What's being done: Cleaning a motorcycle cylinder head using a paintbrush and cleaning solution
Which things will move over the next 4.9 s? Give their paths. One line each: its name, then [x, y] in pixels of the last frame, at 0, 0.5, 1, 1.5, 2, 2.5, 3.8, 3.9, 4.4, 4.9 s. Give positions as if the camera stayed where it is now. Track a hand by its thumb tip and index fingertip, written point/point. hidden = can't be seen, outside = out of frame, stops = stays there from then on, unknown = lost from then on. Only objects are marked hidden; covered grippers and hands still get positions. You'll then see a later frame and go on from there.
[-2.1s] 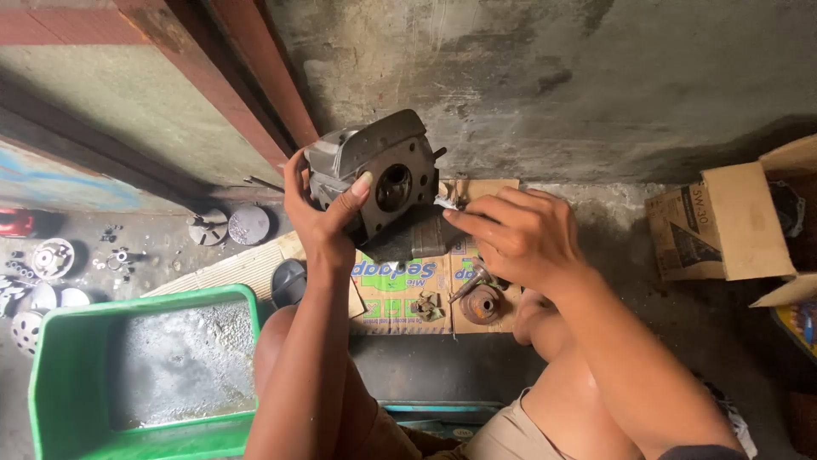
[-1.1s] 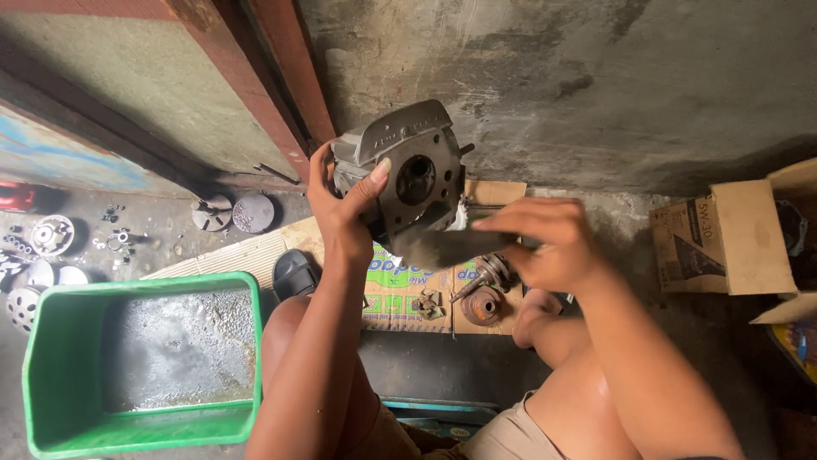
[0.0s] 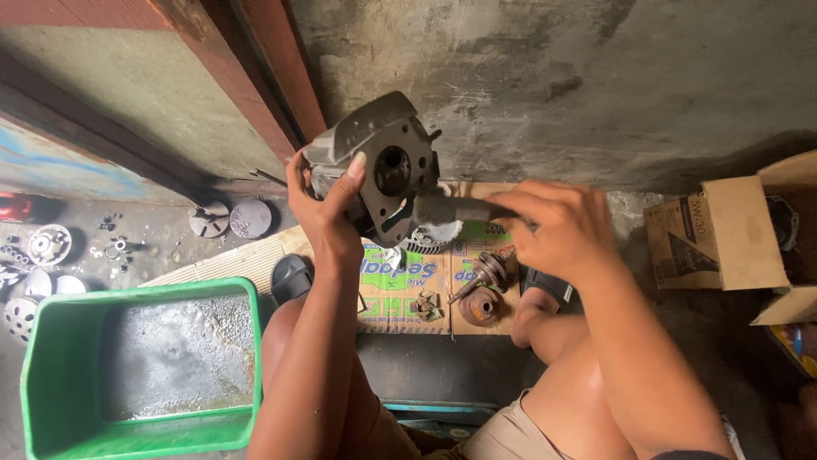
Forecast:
grey metal cylinder head: [371, 165] [368, 163] [370, 161] [370, 163] [358, 157] stops
wide paintbrush with yellow-tipped handle: [472, 210] [519, 152] [514, 170] [512, 173] [494, 196] [485, 187] [455, 209] [454, 215] [450, 215] [445, 231]
left hand: [364, 158]/[316, 142] [334, 156]/[313, 140] [330, 151]/[323, 144] [329, 152]/[325, 154] [302, 137]/[329, 132] [306, 115]/[331, 122] [299, 117]/[322, 123] [299, 121]/[321, 124] [307, 128]/[320, 124] [308, 115]/[323, 121]
right hand: [501, 211]/[491, 208] [526, 169]/[534, 168] [519, 187]/[528, 192] [517, 194]/[523, 187] [500, 216]/[508, 219] [499, 207]/[506, 203] [468, 225]/[470, 219] [468, 230]/[469, 223] [466, 228]/[471, 220] [460, 241]/[459, 231]

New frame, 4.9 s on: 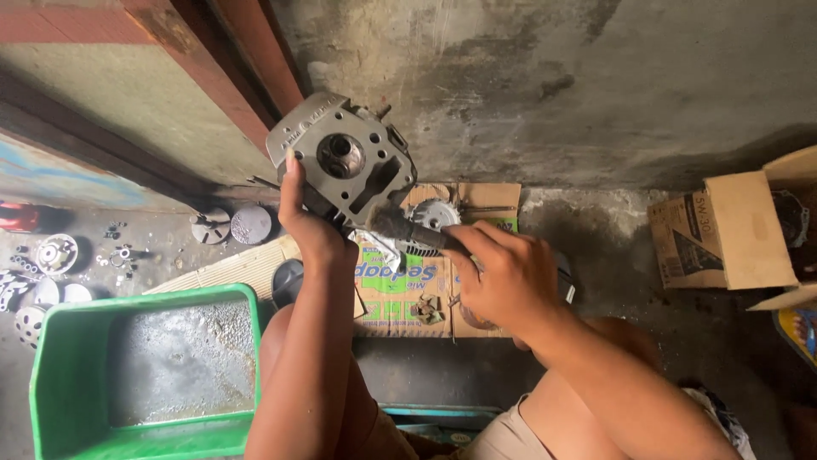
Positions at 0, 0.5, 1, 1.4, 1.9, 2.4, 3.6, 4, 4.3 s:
grey metal cylinder head: [342, 161] [341, 157] [375, 169] [395, 197] [410, 209] [442, 195] [446, 219] [442, 220] [436, 221]
wide paintbrush with yellow-tipped handle: [431, 238] [461, 200] [499, 145] [497, 148] [510, 157] [521, 149] [496, 160] [490, 162] [484, 161]
left hand: [287, 127]/[309, 130] [286, 128]/[314, 134] [305, 132]/[350, 127] [322, 172]/[366, 156] [335, 175]/[395, 160] [378, 182]/[385, 172] [419, 206]/[403, 161] [413, 203]/[403, 162] [408, 201]/[399, 162]
right hand: [447, 247]/[446, 238] [473, 216]/[476, 213] [501, 170]/[491, 173] [485, 196]/[470, 153] [456, 296]/[478, 172] [484, 205]/[474, 171] [464, 206]/[489, 161] [463, 205]/[484, 163] [461, 205]/[478, 148]

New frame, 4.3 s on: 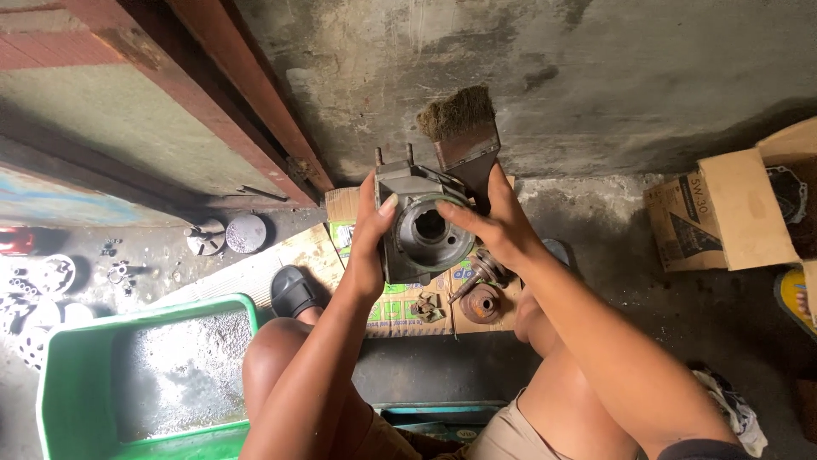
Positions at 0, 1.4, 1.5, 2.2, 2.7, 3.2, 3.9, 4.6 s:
grey metal cylinder head: [423, 221] [400, 213] [399, 213] [397, 214] [398, 214] [387, 196] [316, 171] [311, 179]
wide paintbrush with yellow-tipped handle: [468, 157] [467, 161] [466, 160] [466, 162] [467, 161] [474, 152] [409, 220] [400, 243]
left hand: [391, 203]/[382, 164] [341, 181]/[366, 156] [340, 181]/[365, 157] [342, 185]/[361, 157] [341, 180]/[367, 153] [320, 179]/[363, 153] [246, 180]/[284, 143] [240, 183]/[271, 158]
right hand: [447, 204]/[463, 144] [453, 190]/[448, 153] [451, 189]/[446, 152] [456, 192]/[450, 158] [456, 185]/[451, 168] [464, 189]/[456, 166] [426, 253]/[436, 264] [420, 255]/[403, 242]

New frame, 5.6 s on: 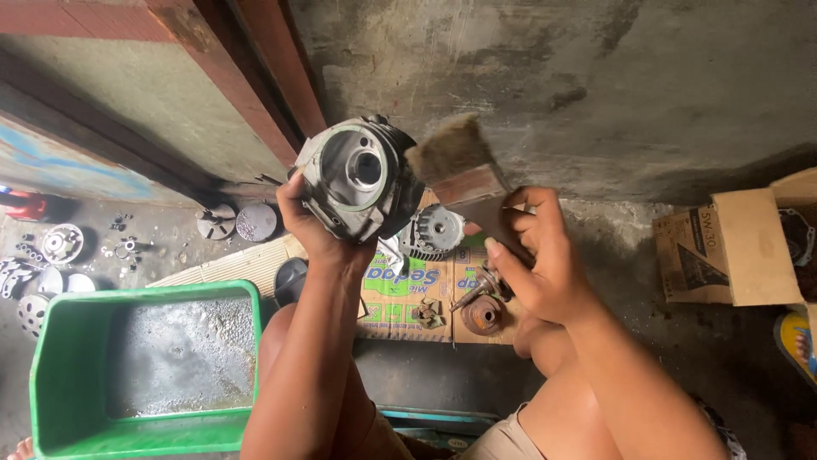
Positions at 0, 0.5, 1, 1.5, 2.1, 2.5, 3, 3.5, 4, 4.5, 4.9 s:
wide paintbrush with yellow-tipped handle: [477, 201] [456, 212] [475, 185] [437, 229] [443, 229] [422, 243] [413, 258] [423, 241] [433, 247] [457, 216] [471, 227]
left hand: [292, 168]/[326, 148] [297, 173]/[328, 153] [295, 173]/[328, 156] [327, 170]/[355, 159] [309, 176]/[333, 162] [304, 172]/[334, 157] [313, 170]/[341, 160] [305, 174]/[340, 158] [297, 178]/[329, 156] [306, 179]/[345, 157] [304, 174]/[345, 151]
right hand: [488, 243]/[501, 204] [487, 249]/[486, 202] [538, 217]/[542, 207] [486, 245]/[478, 233] [487, 262]/[478, 252] [460, 280]/[447, 269] [450, 302]/[438, 292] [450, 299]/[441, 285] [461, 292]/[448, 275] [481, 263]/[474, 251] [509, 277]/[501, 264]

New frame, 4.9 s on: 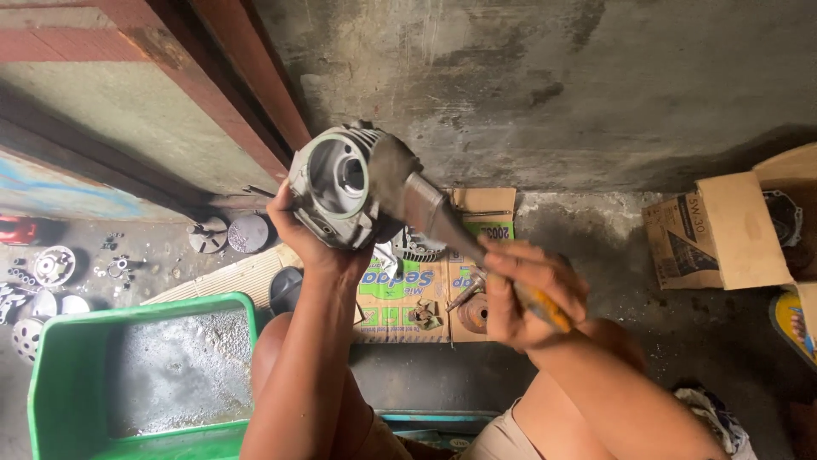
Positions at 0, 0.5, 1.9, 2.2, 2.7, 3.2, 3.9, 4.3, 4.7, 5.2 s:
grey metal cylinder head: [350, 187] [369, 194] [387, 206] [383, 203] [392, 211] [387, 212] [395, 213] [412, 223] [425, 204] [418, 201]
wide paintbrush with yellow-tipped handle: [449, 226] [470, 209] [502, 196] [530, 164] [516, 161] [524, 171] [491, 263] [496, 282] [495, 273] [480, 230]
left hand: [281, 185]/[322, 159] [300, 180]/[341, 157] [326, 185]/[364, 166] [325, 187]/[358, 169] [339, 196]/[376, 171] [334, 198]/[372, 172] [350, 203]/[386, 179] [377, 208]/[411, 196] [435, 229]/[416, 198] [405, 202]/[397, 197]
right hand: [489, 273]/[482, 261] [516, 256]/[505, 251] [558, 230]/[554, 224] [589, 206]/[587, 195] [599, 180]/[600, 179] [596, 182]/[577, 192] [458, 214]/[451, 172] [432, 242]/[442, 209] [437, 208]/[465, 209] [430, 238]/[463, 188]

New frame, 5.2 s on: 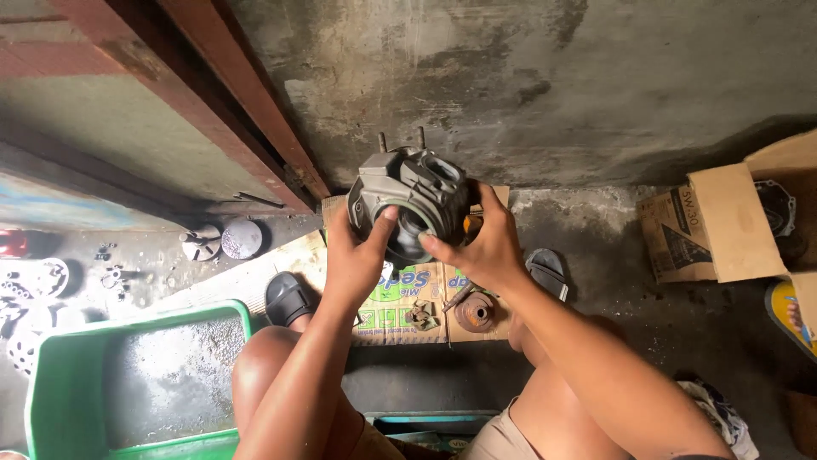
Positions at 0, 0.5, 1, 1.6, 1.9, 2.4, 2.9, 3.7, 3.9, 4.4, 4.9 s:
grey metal cylinder head: [407, 204] [402, 206] [403, 207] [405, 207] [402, 210] [396, 212] [400, 217] [409, 211] [400, 217] [398, 227] [405, 215]
wide paintbrush with yellow-tipped handle: [471, 233] [467, 240] [462, 245] [462, 248] [459, 249] [456, 251] [458, 232] [485, 262] [486, 271] [485, 300] [441, 296]
left hand: [395, 206]/[386, 201] [398, 230]/[380, 194] [380, 226]/[373, 174] [374, 236]/[371, 179] [372, 239]/[371, 185] [365, 234]/[362, 184] [389, 206]/[357, 190] [439, 260]/[355, 185] [424, 263]/[334, 178] [422, 284]/[331, 177] [417, 277]/[354, 169]
right hand: [420, 242]/[453, 190] [415, 254]/[451, 191] [413, 271]/[450, 197] [413, 269]/[454, 192] [410, 272]/[450, 193] [408, 278]/[445, 196] [411, 241]/[444, 207] [435, 230]/[459, 212] [456, 228]/[454, 217] [482, 206]/[440, 248] [453, 244]/[443, 253]

